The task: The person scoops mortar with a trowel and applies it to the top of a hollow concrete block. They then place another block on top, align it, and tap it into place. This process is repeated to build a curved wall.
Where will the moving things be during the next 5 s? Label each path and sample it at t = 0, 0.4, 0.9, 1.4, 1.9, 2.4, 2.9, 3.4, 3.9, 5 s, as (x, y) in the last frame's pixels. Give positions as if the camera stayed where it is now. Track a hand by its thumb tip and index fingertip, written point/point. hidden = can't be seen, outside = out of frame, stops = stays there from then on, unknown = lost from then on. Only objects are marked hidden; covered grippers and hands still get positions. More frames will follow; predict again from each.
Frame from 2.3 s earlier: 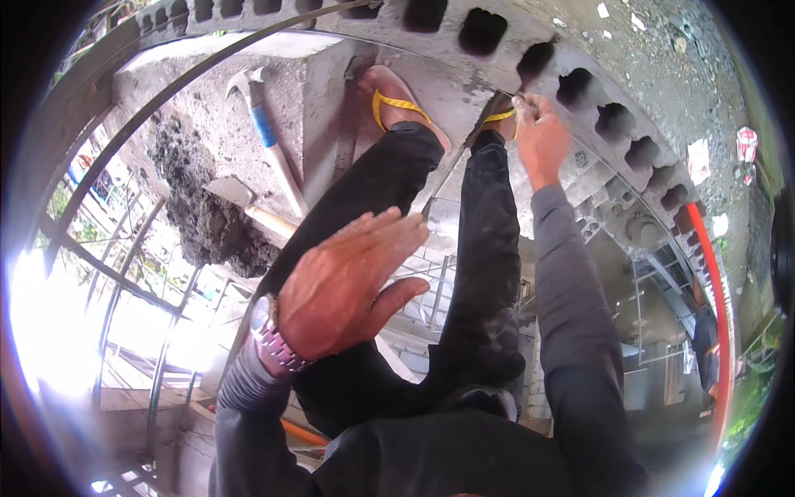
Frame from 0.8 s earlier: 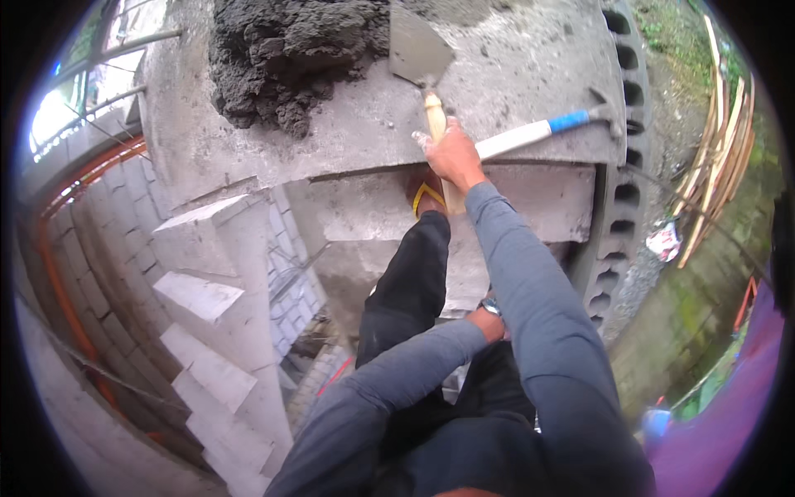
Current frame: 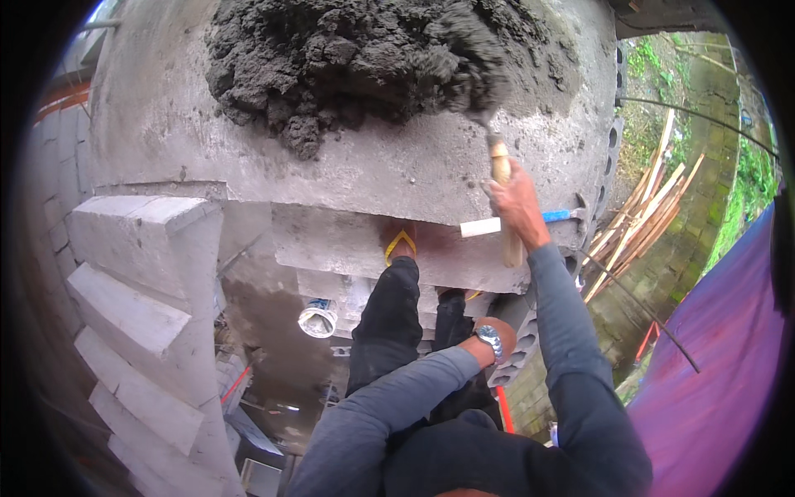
pointed trowel with wooden handle: (496, 143) (500, 154) (480, 115) (517, 197) (549, 354) (578, 326) (569, 320) (567, 324) (564, 330) (462, 158)
left hand: (499, 358)/(498, 346) (494, 356)/(493, 346) (490, 359)/(491, 350) (480, 361)/(471, 346) (473, 357)/(467, 339) (475, 359)/(472, 339) (480, 358)/(476, 336) (486, 355)/(483, 332) (491, 358)/(491, 335) (486, 389)/(488, 373)
right hand: (483, 182)/(498, 163) (488, 201)/(507, 181) (469, 148)/(474, 138) (491, 228)/(497, 218) (525, 370)/(533, 359) (560, 332)/(567, 329) (545, 331)/(557, 329) (544, 336)/(558, 333) (544, 343)/(554, 338) (450, 183)/(459, 174)

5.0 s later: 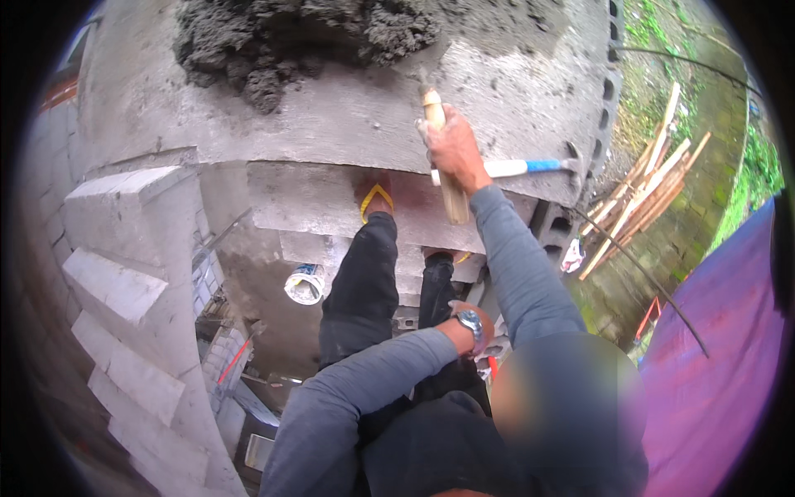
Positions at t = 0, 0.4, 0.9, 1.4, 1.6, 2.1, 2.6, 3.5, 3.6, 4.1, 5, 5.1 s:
pointed trowel with wooden handle: (429, 94) (497, 260) (537, 350) (539, 346) (529, 328) (560, 263) (578, 270) (544, 282) (539, 285) (545, 261) (499, 117) (515, 86)
left hand: (468, 358)/(472, 341) (440, 354)/(438, 335) (445, 344)/(441, 323) (453, 343)/(448, 324) (455, 343)/(450, 324) (453, 344)/(449, 322) (458, 339)/(454, 318) (467, 329)/(464, 311) (461, 330)/(460, 311) (458, 331)/(455, 313) (467, 321)/(465, 298) (468, 303)/(465, 279)
right hand: (419, 123)/(432, 116) (487, 291)/(499, 276) (517, 361)/(525, 355) (520, 361)/(522, 356) (509, 335)/(515, 328) (545, 274)/(556, 274) (568, 283)/(579, 277) (536, 293)/(525, 293) (534, 295)/(519, 299) (545, 269)/(528, 272) (517, 187)/(552, 176) (517, 220)/(523, 204)

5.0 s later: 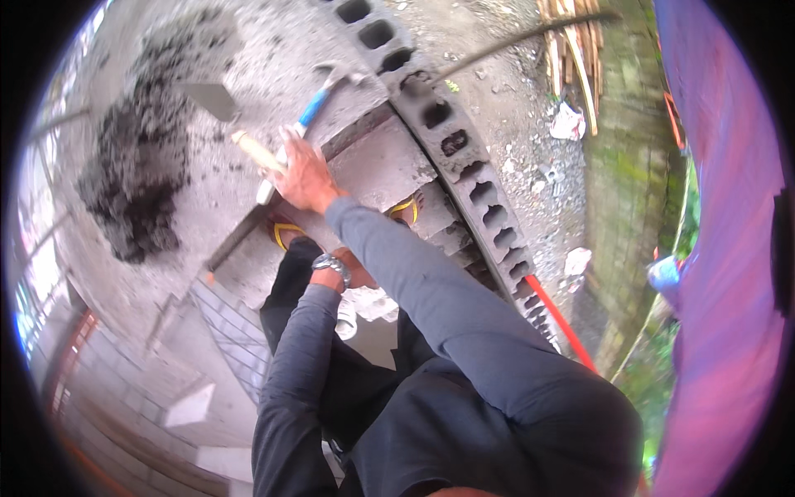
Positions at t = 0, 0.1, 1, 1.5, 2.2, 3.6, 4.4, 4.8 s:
pointed trowel with wooden handle: (240, 137) (226, 106) stops
three-hole hollow concrete block: (435, 114) (435, 114) (424, 116) (415, 120) stops
left hand: (377, 283)/(370, 264) (359, 269)/(349, 250) (380, 83)/(376, 69) (377, 87)/(364, 73) (365, 91)/(353, 76) (374, 89)/(361, 75) (368, 88)/(355, 75) (371, 85)/(356, 70)
right hand: (270, 168)/(289, 126) (307, 181)/(320, 158) (447, 178)/(456, 181) (437, 160)/(441, 170) (439, 164)/(443, 180) (440, 161)/(445, 177) stops

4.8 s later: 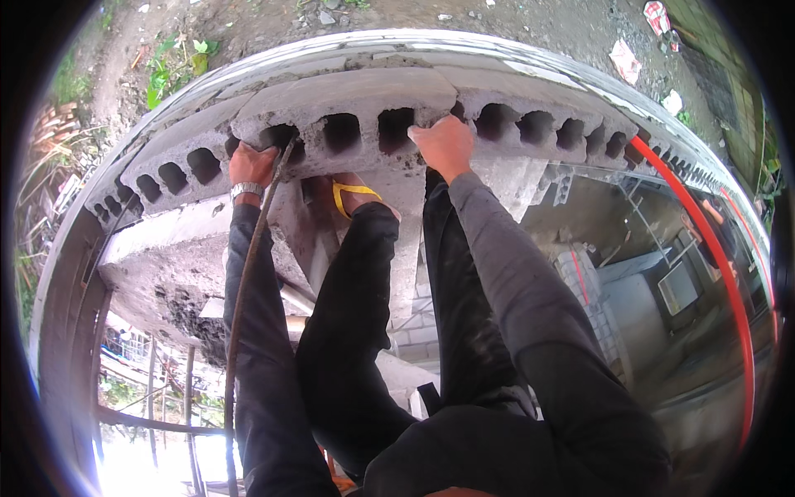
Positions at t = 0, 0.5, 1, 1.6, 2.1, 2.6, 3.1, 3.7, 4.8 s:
three-hole hollow concrete block: (340, 129) (340, 128) (346, 122) (360, 131) (378, 127) (380, 116) (359, 129) (353, 114) (330, 105)
left hand: (274, 147)/(251, 151) (271, 146)/(249, 151) (276, 144)/(272, 140) (268, 135)/(265, 127) (268, 129)/(253, 137) (267, 122)/(254, 126) (269, 135)/(259, 135) (252, 124)/(240, 131) (445, 213)/(436, 206)
right hand: (416, 133)/(435, 136) (411, 130)/(433, 131) (415, 124)/(440, 131) (417, 115)/(433, 111) (419, 114)/(426, 101) (425, 111)/(435, 100) (415, 116)/(426, 111) (418, 111)/(439, 104) (402, 104)/(417, 92)

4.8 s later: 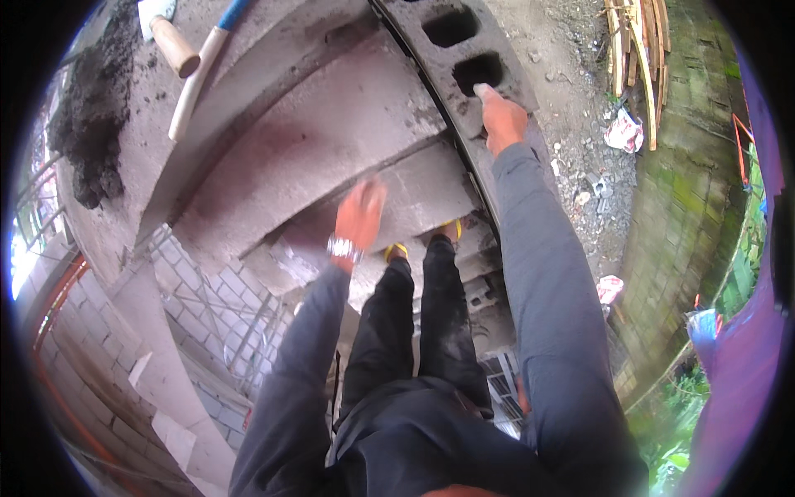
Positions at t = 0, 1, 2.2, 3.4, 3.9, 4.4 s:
three-hole hollow concrete block: (450, 27) (451, 30) (451, 31) (456, 29) (465, 34) (461, 33)
left hand: (381, 197)/(377, 186) (439, 39)/(395, 39) (434, 39)/(421, 45) (440, 39)/(424, 42) (435, 28)/(416, 44) (434, 30)/(418, 46)
right hand: (483, 86)/(488, 100) (490, 68)/(513, 40) (498, 70)/(511, 45) (502, 54)/(514, 34) (488, 102)/(507, 124) (482, 101)/(480, 113)

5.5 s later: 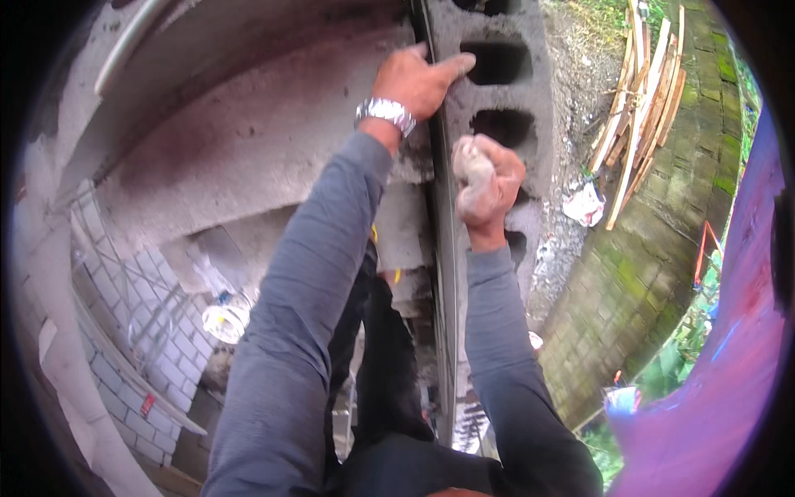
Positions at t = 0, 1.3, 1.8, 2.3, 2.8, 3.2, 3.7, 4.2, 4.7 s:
three-hole hollow concrete block: (496, 63) (510, 62) (507, 67) (486, 63) (488, 59) (486, 60) (475, 60) (477, 60) (485, 69)
left hand: (454, 71)/(448, 59) (475, 70)/(430, 62) (471, 69)/(438, 70) (468, 89)/(436, 73) (465, 84)/(441, 68) (462, 81)/(408, 47) (467, 132)/(437, 126) (466, 132)/(439, 127) (453, 137)/(470, 121)
right hand: (468, 152)/(458, 157) outside outside/(533, 1) outside (536, 34)/(545, 36) (512, 82)/(546, 81) (509, 58)/(527, 29) (510, 60)/(531, 30) (515, 56)/(538, 32)

